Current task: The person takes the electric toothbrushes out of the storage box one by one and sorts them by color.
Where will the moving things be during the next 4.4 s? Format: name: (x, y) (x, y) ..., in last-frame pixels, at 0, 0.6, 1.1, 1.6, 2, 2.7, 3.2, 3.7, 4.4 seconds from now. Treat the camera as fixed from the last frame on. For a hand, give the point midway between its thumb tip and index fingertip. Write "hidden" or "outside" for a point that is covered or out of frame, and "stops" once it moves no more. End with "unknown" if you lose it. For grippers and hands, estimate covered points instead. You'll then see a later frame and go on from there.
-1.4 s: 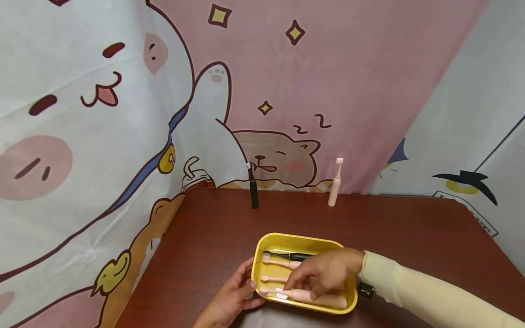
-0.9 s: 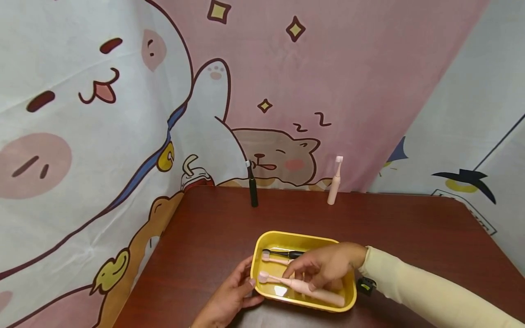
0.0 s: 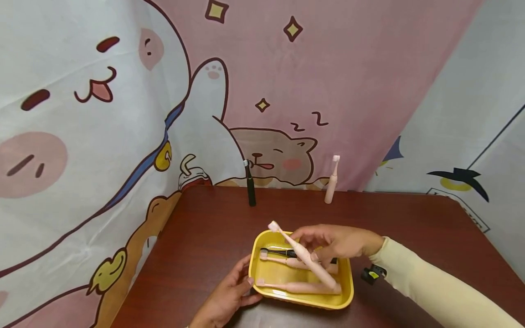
pink electric toothbrush: (307, 258) (315, 228) (329, 204) (343, 188) (349, 182) (347, 177) stops
right hand: (305, 252) (316, 222) (332, 198) (347, 184) (355, 179) (356, 174) (354, 175) (354, 178) (352, 179)

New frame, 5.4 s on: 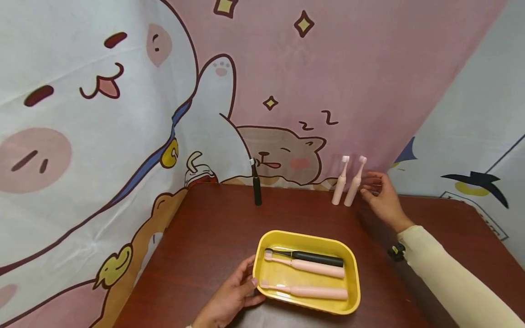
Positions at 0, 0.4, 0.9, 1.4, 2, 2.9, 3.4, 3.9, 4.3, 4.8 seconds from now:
right hand: (372, 181) (377, 181) (361, 188) (338, 203) (312, 227) (304, 267) (302, 281) (302, 288) (302, 291) (303, 299)

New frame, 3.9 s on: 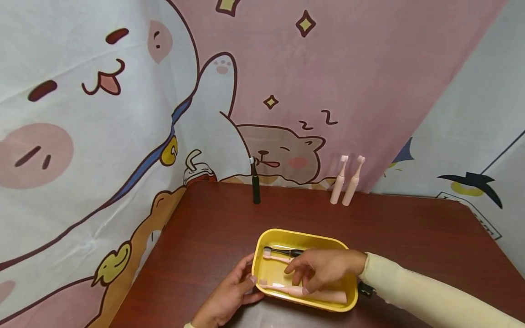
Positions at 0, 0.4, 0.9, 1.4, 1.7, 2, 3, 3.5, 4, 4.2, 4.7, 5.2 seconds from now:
pink electric toothbrush: (304, 292) (305, 292) (308, 291) (308, 292) (308, 289) (311, 278) (330, 224) (347, 206) (359, 196) (364, 191) (374, 183) (380, 182)
right hand: (301, 285) (301, 288) (302, 296) (304, 297) (306, 295) (308, 281) (328, 223) (346, 204) (360, 193) (366, 189) (380, 182) (385, 180)

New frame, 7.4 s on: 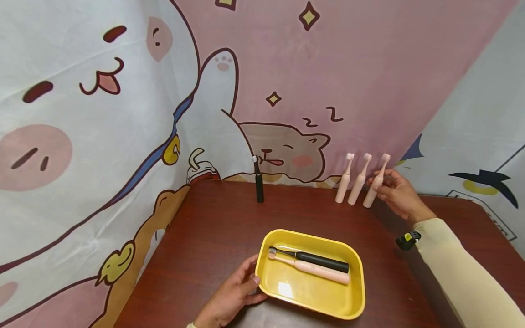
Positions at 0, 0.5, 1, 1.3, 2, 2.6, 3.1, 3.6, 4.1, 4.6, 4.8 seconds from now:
right hand: (381, 180) (378, 181) (377, 181) (376, 182) (381, 181) (391, 182) (386, 189) (366, 195) (346, 205) (324, 222) (316, 230)

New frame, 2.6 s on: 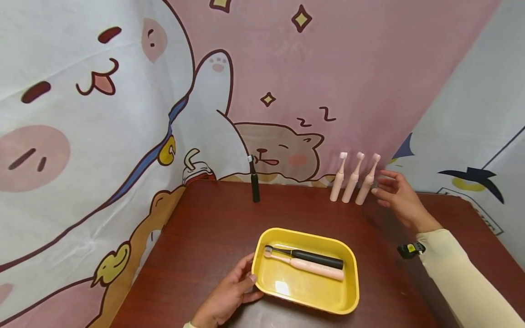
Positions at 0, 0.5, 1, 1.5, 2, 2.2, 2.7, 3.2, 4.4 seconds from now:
right hand: (383, 180) (378, 186) (358, 193) (339, 202) (318, 220) (311, 228) (305, 238) (304, 247) (305, 264)

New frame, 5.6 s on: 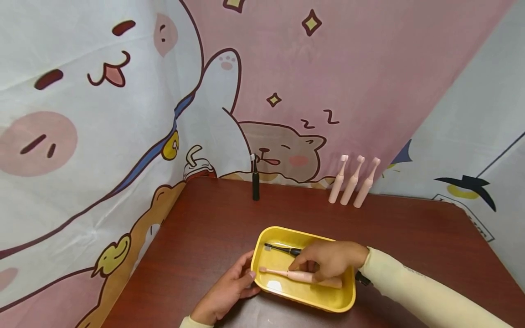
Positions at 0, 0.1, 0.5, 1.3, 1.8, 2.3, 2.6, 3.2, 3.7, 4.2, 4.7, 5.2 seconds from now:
pink electric toothbrush: (302, 277) (302, 282) (302, 289) (301, 290) (301, 289) (301, 289) (300, 288) (303, 278) (305, 261) (311, 246) (321, 229) (333, 205)
right hand: (306, 278) (306, 280) (307, 289) (308, 292) (308, 290) (308, 291) (308, 291) (311, 280) (311, 262) (315, 247) (326, 229) (340, 207)

